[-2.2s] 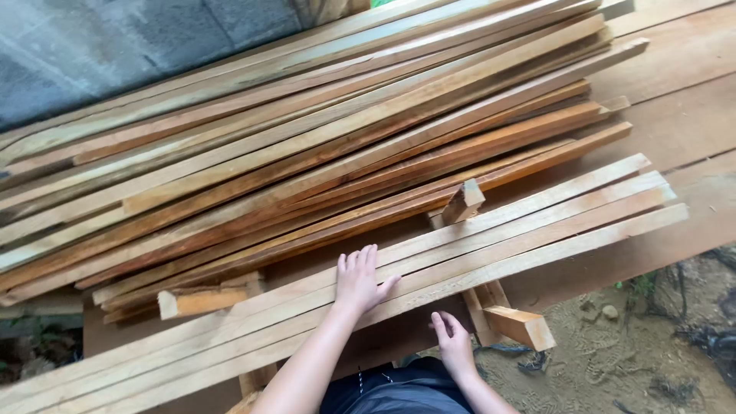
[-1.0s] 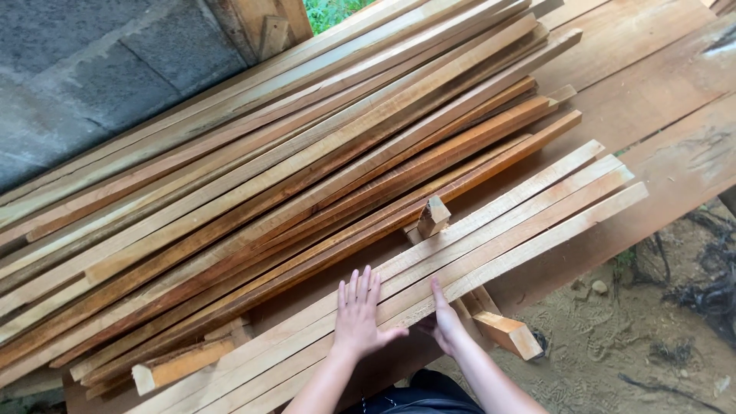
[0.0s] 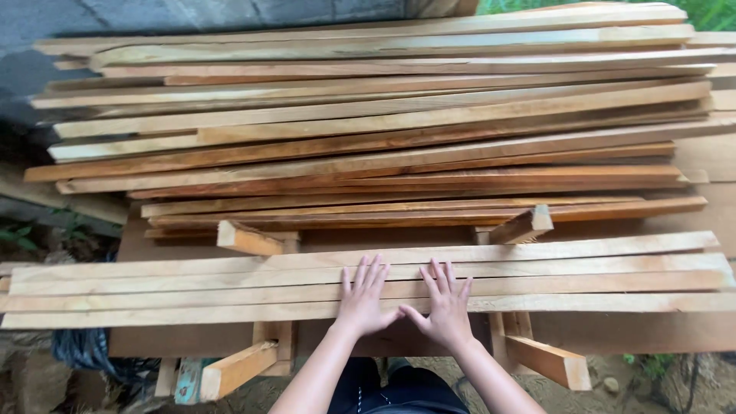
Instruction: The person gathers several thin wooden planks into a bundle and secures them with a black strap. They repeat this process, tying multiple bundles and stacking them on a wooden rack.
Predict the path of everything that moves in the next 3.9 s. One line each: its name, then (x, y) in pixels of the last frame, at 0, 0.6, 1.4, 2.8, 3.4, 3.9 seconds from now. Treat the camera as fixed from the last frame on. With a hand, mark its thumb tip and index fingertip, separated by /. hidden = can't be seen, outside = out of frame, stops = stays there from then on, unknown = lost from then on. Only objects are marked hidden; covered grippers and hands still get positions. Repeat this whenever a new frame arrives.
bundle of pale wooden planks: (374, 285) (348, 288) (286, 311) (303, 283) stops
black plastic strap: hidden hidden hidden hidden (127, 383) (140, 371)
left hand: (403, 314)/(385, 263) (142, 335)/(142, 334) (189, 331)/(218, 312) (134, 383)/(136, 379) (112, 378)/(111, 379) (115, 380)/(119, 373)
right hand: (402, 310)/(425, 266) (224, 314)/(222, 279) (186, 303)/(217, 296) (121, 387)/(130, 378) (129, 361)/(137, 355) (151, 356)/(164, 352)

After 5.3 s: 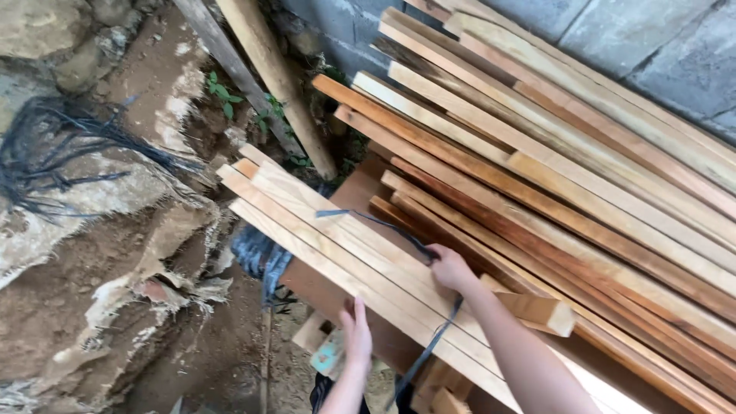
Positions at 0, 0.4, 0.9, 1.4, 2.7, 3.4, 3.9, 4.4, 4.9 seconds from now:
bundle of pale wooden planks: (420, 305) (416, 307) (410, 302) (479, 330) stops
black plastic strap: (451, 287) (455, 312) (440, 308) (429, 305) (478, 335) (428, 270) (441, 262) (446, 268) (423, 288)
left hand: (361, 297)/(340, 299) (387, 298)/(389, 299) (368, 313)/(390, 305) (378, 326)/(387, 320) (373, 319)/(384, 340) (438, 274)/(442, 277) (439, 294)/(433, 323) (480, 279)/(470, 304) (462, 237)/(447, 256)
right hand: (433, 261)/(425, 248) (408, 255)/(411, 264) (424, 277)/(417, 274) (418, 270)/(437, 278) (455, 287)/(446, 286) (443, 285)/(444, 266) (442, 271)/(438, 273) (437, 278)/(438, 271) (442, 278)/(438, 275)

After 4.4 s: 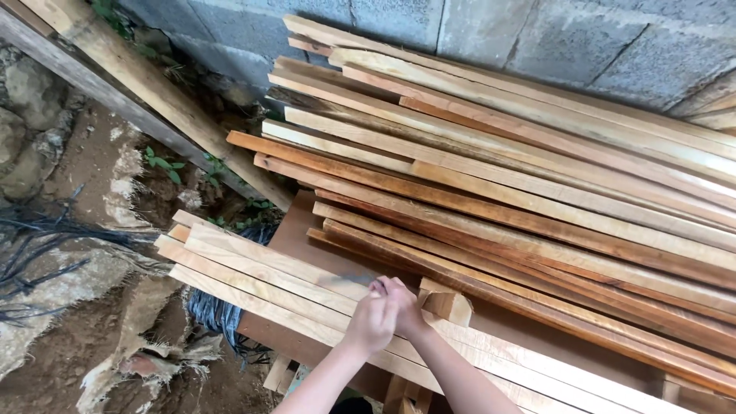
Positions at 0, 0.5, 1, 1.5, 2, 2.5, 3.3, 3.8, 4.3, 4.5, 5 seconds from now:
black plastic strap: (370, 285) (361, 308) (367, 307) (373, 302) (373, 298) (375, 301) (377, 288) (377, 286) (380, 278) (379, 281) (374, 290)
left hand: (390, 291)/(392, 315) (388, 249)/(384, 269) (388, 259)/(381, 269) (371, 289)/(365, 298) (377, 286)/(371, 291) (379, 291)/(372, 293) (380, 284)/(372, 306) (370, 299)/(365, 316) (378, 269)/(380, 283) (370, 281)/(367, 295) (369, 293)/(362, 315)
right hand: (372, 296)/(374, 288) (371, 296)/(368, 293) (378, 284)/(374, 289) (378, 281)/(375, 289) (379, 295)/(377, 280) (383, 296)/(377, 292) (383, 277)/(376, 275) (383, 261)/(378, 270) (384, 259)/(379, 267) (384, 262)/(380, 265) (380, 266)/(376, 270)

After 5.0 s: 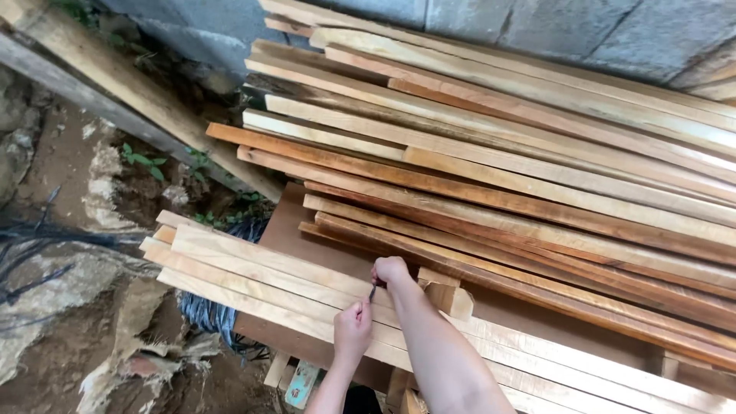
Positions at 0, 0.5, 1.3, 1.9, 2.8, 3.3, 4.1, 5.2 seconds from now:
left hand: (367, 300)/(362, 322) (367, 302)/(363, 323) (369, 304)/(364, 324) (369, 304)/(366, 324) (364, 281)/(374, 280) (371, 296)/(368, 306) (376, 298)/(378, 316) (365, 294)/(376, 305)

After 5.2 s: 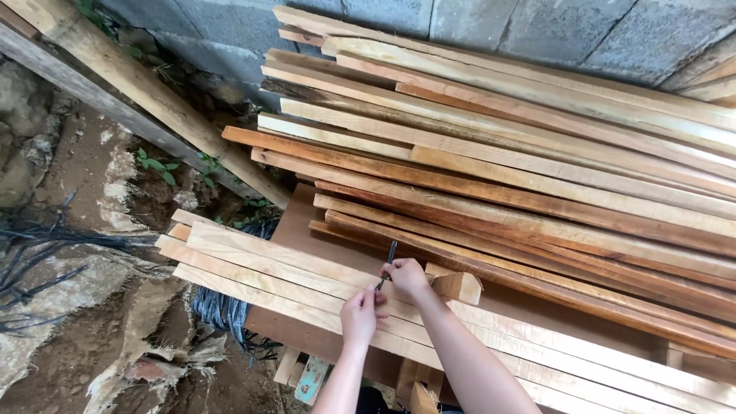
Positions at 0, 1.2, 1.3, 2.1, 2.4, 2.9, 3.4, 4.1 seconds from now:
left hand: (374, 287)/(384, 298) (331, 275)/(327, 277) (339, 256)/(338, 258) (371, 271)/(372, 270) (379, 269)/(374, 269) stops

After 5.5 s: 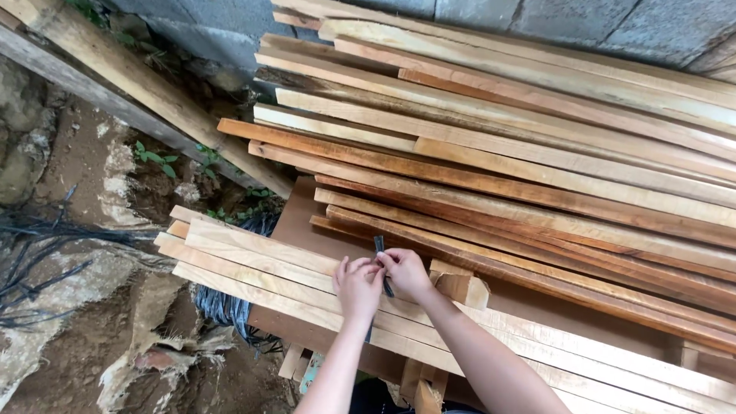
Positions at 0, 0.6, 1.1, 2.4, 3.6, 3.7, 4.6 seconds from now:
bundle of pale wooden planks: (408, 327) (408, 327) (408, 327) (393, 322) stops
black plastic strap: (383, 279) (386, 276) (383, 270) (378, 296) (383, 272) (384, 271) (375, 290)
left hand: (383, 274)/(379, 273) (384, 271)/(381, 274) (379, 279)/(374, 270) (347, 322)/(366, 316) (387, 274)/(382, 275) (384, 275)/(382, 279) (331, 313)/(296, 331)
right hand: (380, 256)/(377, 261) (381, 247)/(378, 259) (376, 255)/(383, 256) (354, 289)/(372, 289) (384, 258)/(379, 262) (383, 255)/(380, 262) (363, 285)/(397, 279)

